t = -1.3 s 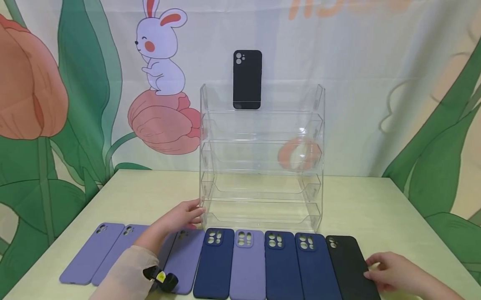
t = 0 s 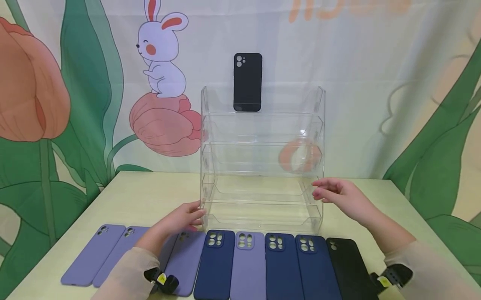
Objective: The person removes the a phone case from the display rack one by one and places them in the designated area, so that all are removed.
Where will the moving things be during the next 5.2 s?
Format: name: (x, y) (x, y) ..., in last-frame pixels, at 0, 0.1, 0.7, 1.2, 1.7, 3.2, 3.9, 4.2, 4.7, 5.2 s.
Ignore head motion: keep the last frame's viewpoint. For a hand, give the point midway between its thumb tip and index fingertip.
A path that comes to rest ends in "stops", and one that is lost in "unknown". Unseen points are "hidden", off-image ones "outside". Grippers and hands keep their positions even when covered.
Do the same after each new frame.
black phone case: (247, 83) (247, 83) (247, 83) (247, 83) (247, 83) (248, 82) (258, 67) (261, 80) (266, 107) (268, 115)
right hand: (307, 185) (304, 181) (291, 154) (281, 137) (272, 124) (258, 98) (263, 91) (266, 102) (271, 126) (274, 133)

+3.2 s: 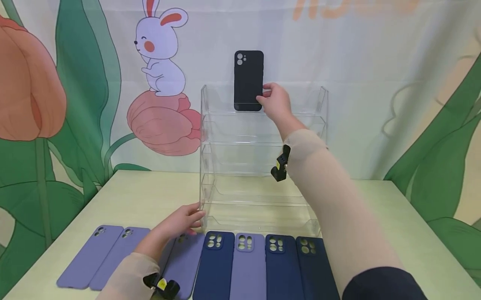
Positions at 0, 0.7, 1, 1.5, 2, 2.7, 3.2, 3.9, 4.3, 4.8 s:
black phone case: (249, 81) (259, 66) (262, 79) (267, 107) (269, 114) (272, 136) (278, 156) (293, 178) (307, 190) (336, 204)
right hand: (259, 97) (265, 90) (267, 101) (272, 126) (275, 133) (278, 152) (284, 169) (298, 188) (311, 199) (337, 211)

